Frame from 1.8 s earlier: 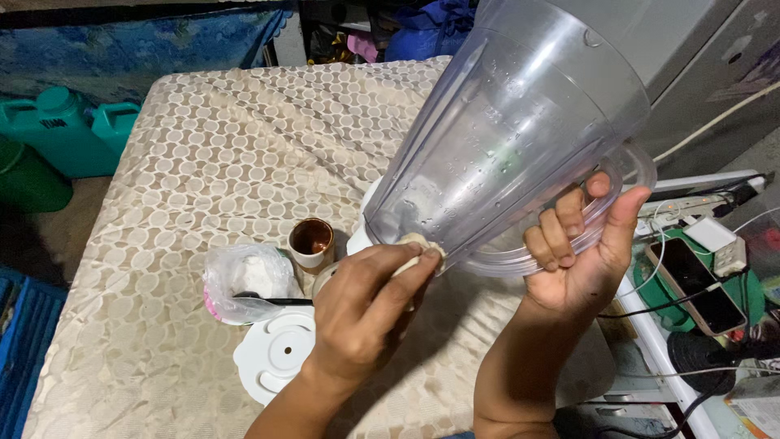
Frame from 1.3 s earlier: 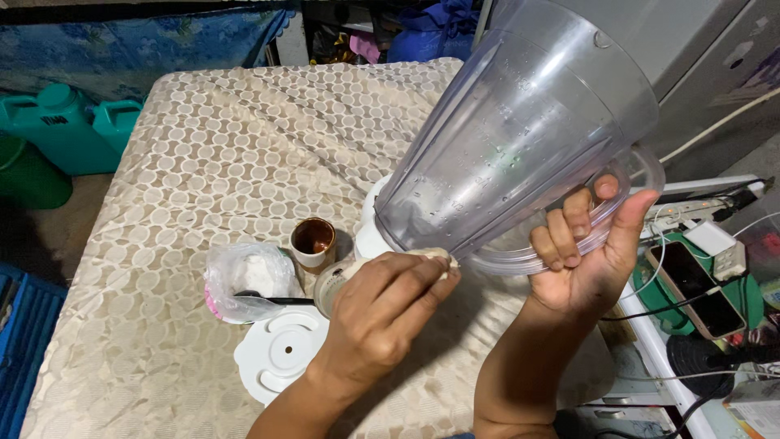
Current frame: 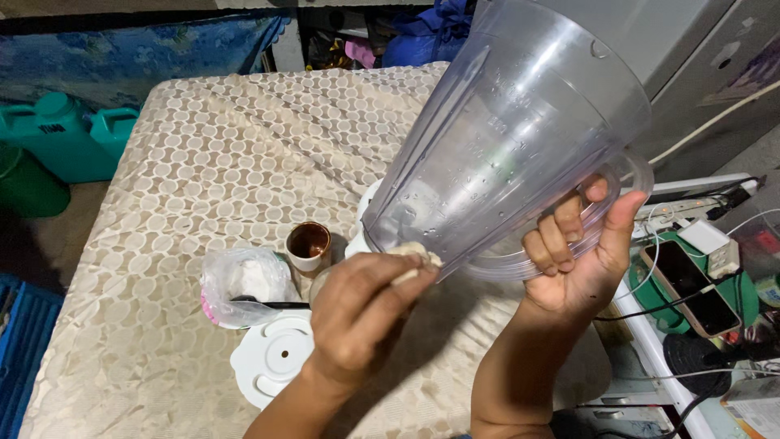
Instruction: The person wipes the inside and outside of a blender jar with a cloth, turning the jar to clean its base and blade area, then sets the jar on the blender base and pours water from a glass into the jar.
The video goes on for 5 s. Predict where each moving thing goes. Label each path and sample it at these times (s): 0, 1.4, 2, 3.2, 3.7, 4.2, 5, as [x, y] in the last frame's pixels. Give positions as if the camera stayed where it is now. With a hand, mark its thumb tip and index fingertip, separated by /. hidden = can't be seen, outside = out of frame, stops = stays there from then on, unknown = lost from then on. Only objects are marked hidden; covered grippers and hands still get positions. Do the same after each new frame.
clear plastic blender jar: [503, 146] [520, 187] [509, 180] [503, 182] [494, 176] [493, 173] [443, 228]
small beige cloth: [412, 259] [399, 272] [394, 257] [420, 274] [416, 257] [413, 252] [351, 290]
left hand: [420, 284]/[422, 265] [411, 294]/[409, 275] [407, 274]/[400, 261] [421, 298]/[428, 277] [412, 285]/[422, 261] [407, 274]/[422, 253] [381, 293]/[338, 263]
right hand: [646, 201]/[593, 208] [683, 249]/[623, 241] [666, 233]/[606, 238] [652, 236]/[599, 234] [636, 225]/[590, 222] [621, 222]/[585, 215] [608, 240]/[560, 223]

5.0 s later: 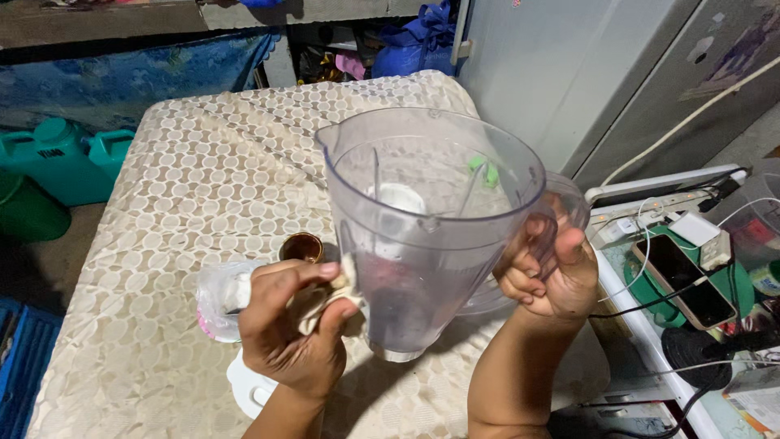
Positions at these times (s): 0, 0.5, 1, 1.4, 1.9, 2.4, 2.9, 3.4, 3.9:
clear plastic blender jar: [427, 232] [461, 215] [429, 220] [460, 204] [461, 198] [462, 197] [442, 210] [439, 205] [447, 201]
small beige cloth: [331, 296] [365, 257] [349, 245] [372, 243] [373, 243] [376, 242] [363, 250] [322, 250] [350, 233]
left hand: [360, 298]/[317, 271] [373, 284]/[368, 245] [363, 263]/[351, 232] [376, 267]/[371, 229] [370, 268]/[370, 227] [372, 266]/[371, 223] [366, 266]/[359, 232] [341, 259]/[299, 240] [351, 254]/[340, 225]
right hand: [585, 233]/[538, 219] [626, 232]/[567, 231] [584, 227]/[538, 221] [607, 214]/[561, 217] [611, 212]/[562, 217] [615, 214]/[564, 212] [608, 225]/[555, 219] [600, 216]/[549, 217] [606, 215]/[556, 213]

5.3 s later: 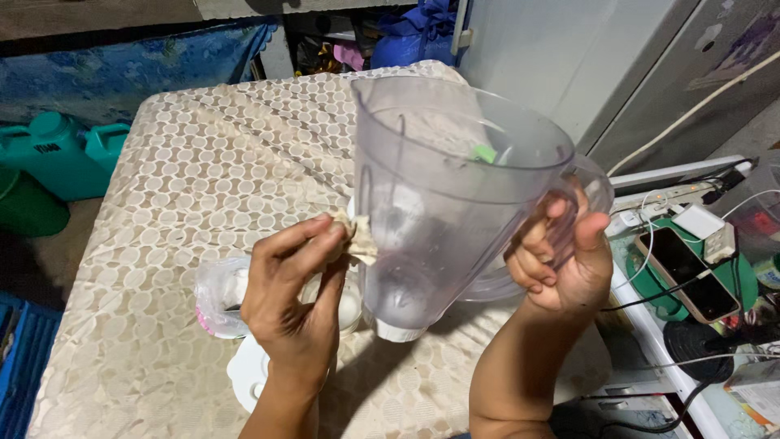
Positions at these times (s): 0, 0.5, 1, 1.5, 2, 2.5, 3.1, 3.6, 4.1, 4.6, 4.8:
clear plastic blender jar: [444, 207] [455, 201] [456, 197] [460, 199] [463, 197] [459, 199] [447, 208] [433, 215] [429, 219] [432, 214] [422, 220]
small beige cloth: [353, 239] [368, 235] [368, 237] [371, 243] [374, 246] [371, 246] [363, 242] [345, 238] [341, 242] [349, 237] [338, 236]
left hand: [347, 252]/[336, 226] [359, 254]/[353, 223] [357, 258]/[353, 225] [357, 261]/[355, 227] [361, 262]/[361, 230] [359, 261]/[358, 232] [356, 258]/[354, 229] [346, 252]/[341, 223] [343, 251]/[331, 221] stops
right hand: [612, 218]/[557, 218] [614, 205]/[563, 205] [617, 209]/[561, 208] [620, 204]/[565, 202] [622, 208]/[565, 206] [616, 210]/[561, 210] [613, 215]/[557, 213] [598, 219]/[544, 215] [594, 220]/[543, 216] [590, 208]/[543, 205] [579, 218]/[532, 214]

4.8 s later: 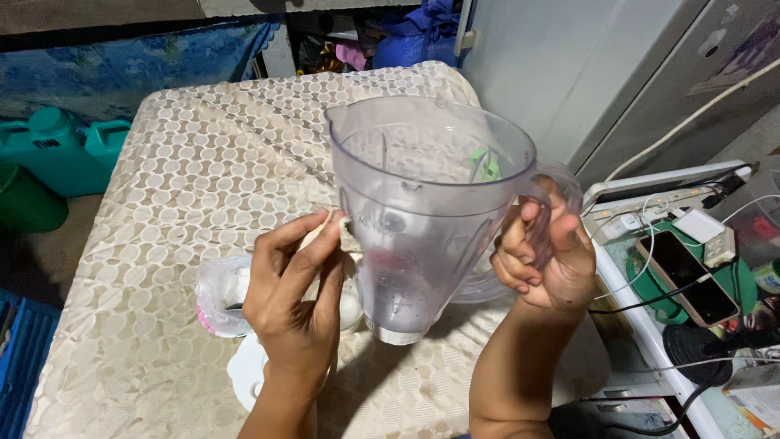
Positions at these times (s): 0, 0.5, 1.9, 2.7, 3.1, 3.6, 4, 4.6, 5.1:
clear plastic blender jar: [424, 219] [421, 223] [428, 219] [446, 191] [424, 208] [450, 190] [436, 196] [441, 194] [431, 196]
small beige cloth: [341, 234] [327, 235] [358, 250] [387, 245] [372, 247] [383, 244] [395, 248] [401, 246] [401, 240]
left hand: [342, 251]/[337, 220] [330, 252]/[322, 224] [365, 259]/[365, 236] [380, 263]/[394, 231] [373, 255]/[381, 230] [377, 264]/[389, 232] [386, 270]/[402, 235] [387, 275]/[407, 237] [387, 268]/[399, 231]
right hand: [581, 220]/[534, 215] [579, 224]/[532, 219] [583, 220]/[537, 213] [583, 199]/[539, 193] [562, 207]/[523, 203] [582, 199]/[545, 194] [570, 206]/[533, 199] [577, 206]/[537, 198] [559, 205]/[527, 199]

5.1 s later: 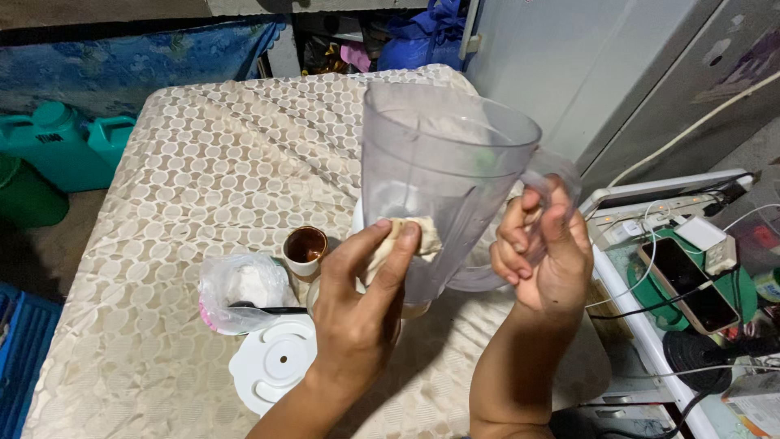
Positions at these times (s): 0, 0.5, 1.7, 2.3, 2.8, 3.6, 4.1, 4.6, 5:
clear plastic blender jar: [439, 198] [458, 187] [455, 195] [451, 196] [441, 203] [452, 195] [439, 208] [443, 203] [467, 195]
small beige cloth: [409, 239] [417, 247] [429, 262] [430, 263] [424, 257] [427, 266] [414, 258] [424, 257] [435, 275]
left hand: [395, 266]/[409, 230] [398, 281]/[419, 236] [408, 291]/[441, 249] [412, 292]/[441, 251] [411, 281]/[432, 245] [412, 298]/[438, 255] [401, 287]/[423, 247] [412, 292]/[430, 247] [415, 301]/[445, 261]
right hand: [566, 209]/[533, 202] [585, 206]/[548, 200] [579, 211]/[545, 204] [576, 213]/[542, 204] [572, 222]/[537, 212] [587, 216]/[549, 204] [574, 222]/[537, 212] [577, 213]/[543, 210] [609, 209]/[566, 213]

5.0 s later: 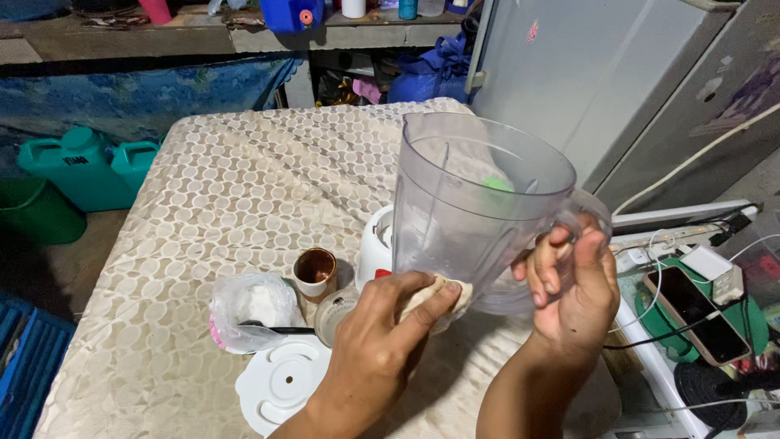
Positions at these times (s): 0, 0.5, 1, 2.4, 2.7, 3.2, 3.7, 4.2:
clear plastic blender jar: [472, 222] [466, 242] [490, 236] [454, 238] [471, 236] [464, 246] [460, 251] [453, 251]
small beige cloth: [440, 299] [386, 271] [393, 274] [383, 263] [395, 282] [384, 265] [370, 267] [391, 277]
left hand: [421, 324]/[449, 285] [388, 294]/[383, 256] [391, 300]/[398, 260] [375, 289]/[387, 245] [378, 309]/[400, 264] [375, 297]/[386, 250] [373, 296]/[373, 253] [379, 304]/[392, 264]
right hand: [608, 238]/[567, 241] [623, 235]/[576, 212] [640, 231]/[590, 212] [605, 231]/[563, 223] [619, 228]/[565, 225] [612, 227]/[557, 215] [614, 236]/[562, 228] [605, 240]/[562, 230]

